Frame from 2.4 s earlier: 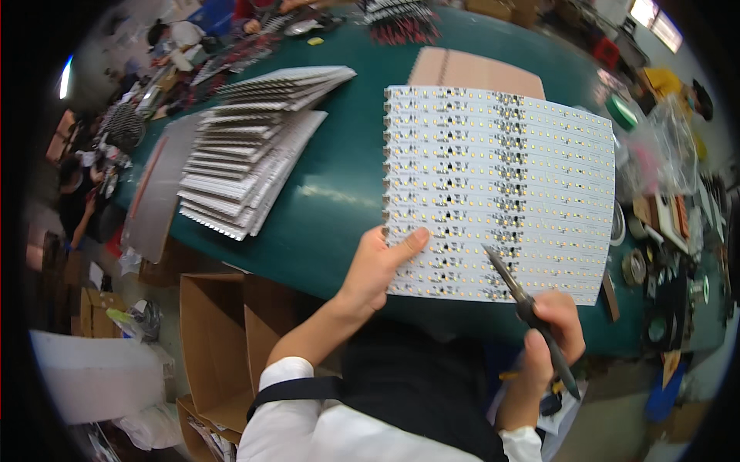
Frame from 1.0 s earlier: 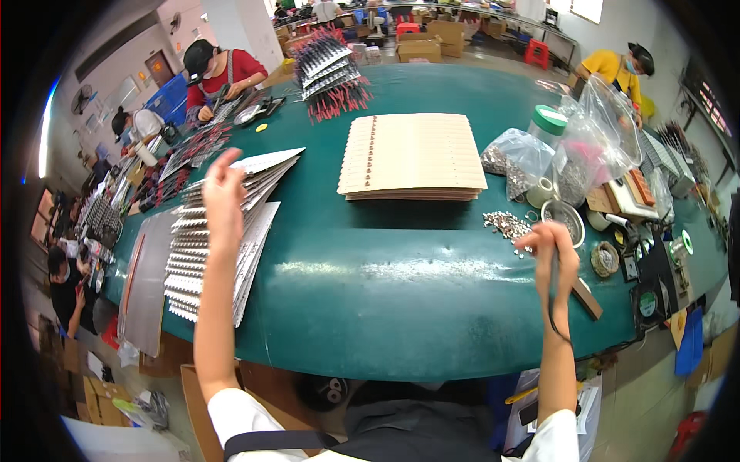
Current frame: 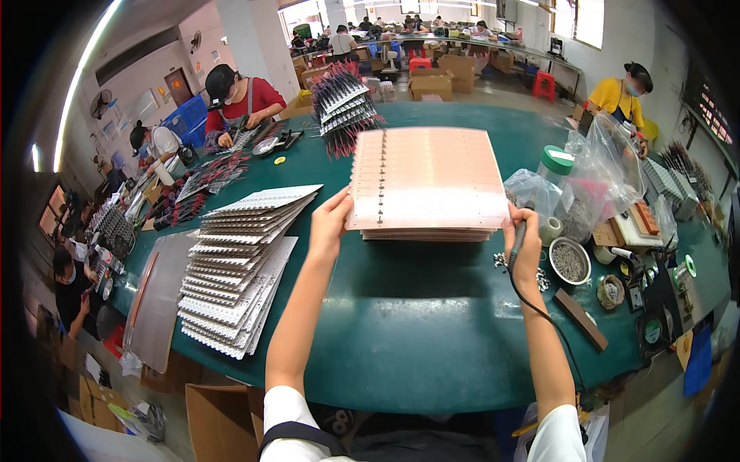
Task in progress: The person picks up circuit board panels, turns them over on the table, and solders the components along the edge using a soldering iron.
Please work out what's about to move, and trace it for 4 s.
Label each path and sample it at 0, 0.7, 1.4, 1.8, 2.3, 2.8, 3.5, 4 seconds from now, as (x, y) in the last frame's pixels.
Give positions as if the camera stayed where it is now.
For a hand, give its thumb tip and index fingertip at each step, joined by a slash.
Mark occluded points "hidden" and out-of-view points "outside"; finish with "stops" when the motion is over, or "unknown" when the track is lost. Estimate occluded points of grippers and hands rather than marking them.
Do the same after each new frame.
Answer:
white LED circuit panel with pink back: (425, 176) (384, 351) (467, 348) (462, 343) stops
soldering iron: (519, 234) (492, 383) (581, 333) (584, 327) (580, 323) (581, 324) (558, 338) (551, 337)
left hand: (351, 198)/(352, 190) (363, 411)/(354, 389) (367, 376)/(355, 345) (388, 365)/(389, 339) (403, 366)/(398, 343) (332, 428)/(341, 344) (409, 362)/(435, 342) (403, 363)/(432, 347)
right hand: (509, 217)/(516, 217) (433, 413)/(459, 386) (567, 356)/(566, 343) (572, 349)/(572, 334) (561, 347)/(567, 331) (555, 350)/(562, 333) (517, 360)/(533, 349) (515, 361)/(529, 350)

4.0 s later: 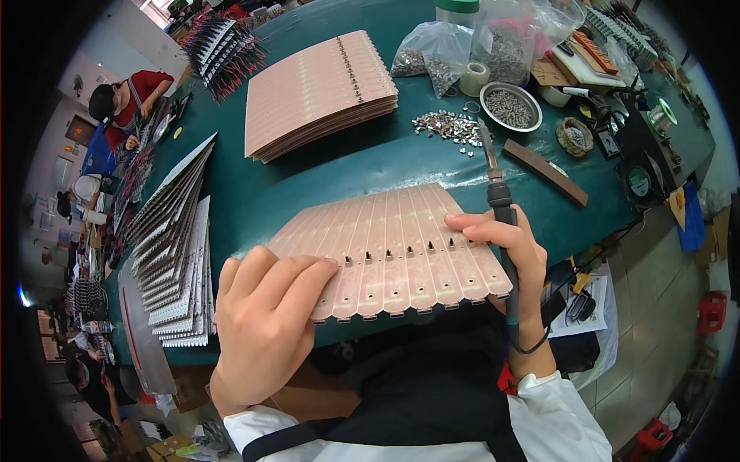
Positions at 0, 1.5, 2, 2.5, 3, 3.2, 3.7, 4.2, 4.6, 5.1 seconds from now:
white LED circuit panel with pink back: (376, 243) (260, 215) (339, 261) (349, 243) (362, 228) (366, 229) (352, 237) stops
soldering iron: (502, 206) (587, 216) (462, 284) (466, 268) (477, 249) (476, 247) (382, 284) (345, 319) stops
short piece of solder wire: hidden hidden hidden hidden hidden hidden (281, 301) (306, 298) stops
left hand: (305, 294)/(325, 266) (177, 346)/(170, 342) (318, 352)/(311, 344) (351, 317)/(344, 313) (372, 335)/(383, 320) (313, 363)/(324, 344) (277, 307)/(276, 304) (302, 301)/(300, 299) stops
right hand: (463, 248)/(472, 230) (544, 231)/(565, 214) (430, 315)/(449, 298) (425, 299)/(446, 288) (447, 269)/(459, 263) (449, 269)/(459, 261) (381, 317)/(378, 286) (349, 323)/(341, 307) stops

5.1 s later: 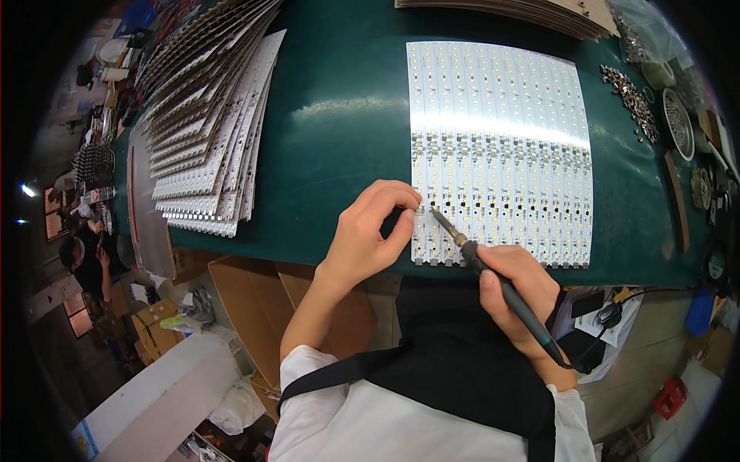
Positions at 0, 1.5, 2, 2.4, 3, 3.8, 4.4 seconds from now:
soldering iron: (482, 263) (501, 266) (501, 267) (501, 265) (516, 265) (531, 267) (528, 267)
short piece of solder wire: (420, 208) (446, 209) hidden hidden hidden (472, 211) hidden
left hand: (410, 210)/(411, 206) (437, 213)/(439, 206) (440, 213)/(444, 210) (435, 208)/(444, 204) (451, 213)/(453, 208) (461, 212)/(465, 207) (470, 214)/(469, 210)
right hand: (482, 270)/(485, 249) (503, 271)/(507, 251) (504, 272)/(505, 252) (504, 269)/(506, 248) (518, 271)/(520, 252) (534, 272)/(537, 254) (528, 273)/(532, 254)

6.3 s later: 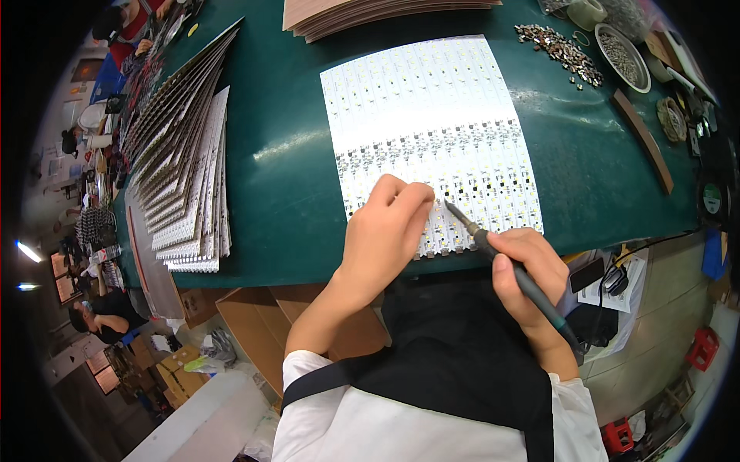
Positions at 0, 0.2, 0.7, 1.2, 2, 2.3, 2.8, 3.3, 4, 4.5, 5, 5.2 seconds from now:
soldering iron: (494, 249) (506, 248) (501, 247) (517, 247) (535, 242) (529, 243) (534, 242) (521, 240) (549, 238) (542, 240) (538, 235) (534, 234)
short piece of solder wire: hidden hidden hidden (460, 197) (459, 191) (473, 192) (458, 193) (459, 195) (485, 189) (476, 192) (467, 196) (468, 193)
left hand: (424, 205)/(419, 201) (435, 203)/(430, 197) (442, 202)/(439, 199) (449, 203)/(448, 194) (452, 198)/(448, 193) (463, 197)/(461, 190) (453, 198)/(453, 192) (452, 196)/(451, 193) (474, 195)/(475, 187) (479, 196)/(479, 193) (461, 199)/(461, 191) (462, 198)/(462, 191)
right hand: (498, 253)/(497, 235) (512, 251)/(512, 235) (505, 252)/(504, 234) (522, 248)/(521, 232) (539, 246)/(539, 230) (534, 249)/(531, 231) (542, 251)/(538, 233) (524, 247)/(522, 232) (552, 243)/(550, 227) (546, 246)/(543, 232) (543, 242)/(540, 228) (538, 240)/(535, 226)

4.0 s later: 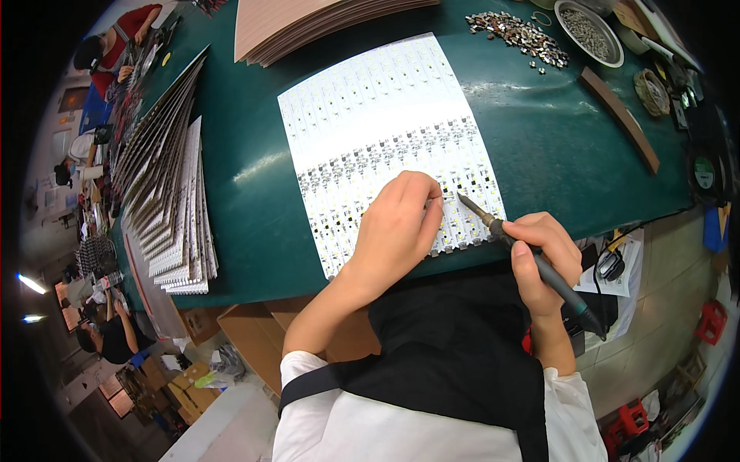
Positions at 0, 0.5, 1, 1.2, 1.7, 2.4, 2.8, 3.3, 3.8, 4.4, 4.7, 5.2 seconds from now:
soldering iron: (511, 238) (504, 240) (499, 235) (494, 235) (529, 207) (504, 223) (539, 221) (528, 222) (527, 223) (539, 221) (537, 220) (555, 224)
short piece of solder wire: (444, 193) (435, 197) (427, 201) (427, 199) (369, 177) (426, 204) (433, 196) (458, 192) (465, 190) (474, 188) (477, 187) (482, 186)
left hand: (434, 200)/(433, 192) (439, 200)/(438, 197) (421, 205)/(420, 198) (422, 204)/(421, 197) (367, 184)/(356, 175) (419, 208)/(417, 201) (425, 202)/(423, 194) (446, 198)/(446, 193) (454, 199)/(454, 194) (464, 196)/(463, 187) stops
right hand: (516, 242)/(511, 226) (508, 246)/(504, 232) (505, 242)/(500, 228) (500, 241)/(495, 227) (532, 224)/(534, 200) (498, 221)/(500, 209) (536, 217)/(537, 208) (523, 219)/(526, 209) (524, 220)/(525, 211) (535, 219)/(538, 207) (535, 219)/(536, 209) (551, 219)/(552, 208)

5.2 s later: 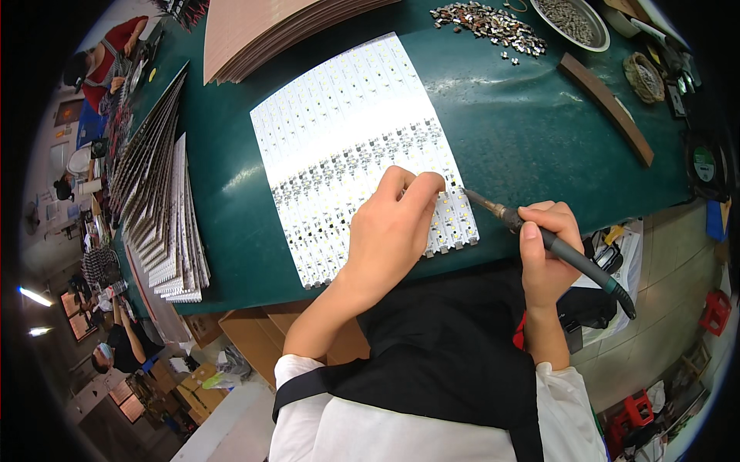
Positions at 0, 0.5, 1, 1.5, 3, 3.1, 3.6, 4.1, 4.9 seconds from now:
white LED circuit panel with pink back: (354, 154) (354, 154) (354, 154) (355, 154) (383, 288) (394, 268) (366, 229) (365, 225) (320, 243)
soldering iron: (527, 229) (526, 225) (523, 226) (641, 161) hidden hidden (619, 248) (631, 193) (613, 173)
left hand: (432, 199)/(429, 194) (447, 193)/(442, 191) (449, 195)/(447, 195) (445, 199)/(448, 192) (416, 335)/(428, 351) (376, 316)/(378, 333) (265, 274)/(245, 267) (282, 277)/(254, 275) (258, 339)/(199, 321)
right hand: (523, 223)/(524, 211) (521, 219)/(522, 210) (518, 221)/(519, 212) (633, 147)/(637, 135) outside (543, 445)/(643, 444) (561, 261)/(597, 199) (575, 201)/(605, 161) (521, 251)/(569, 174)

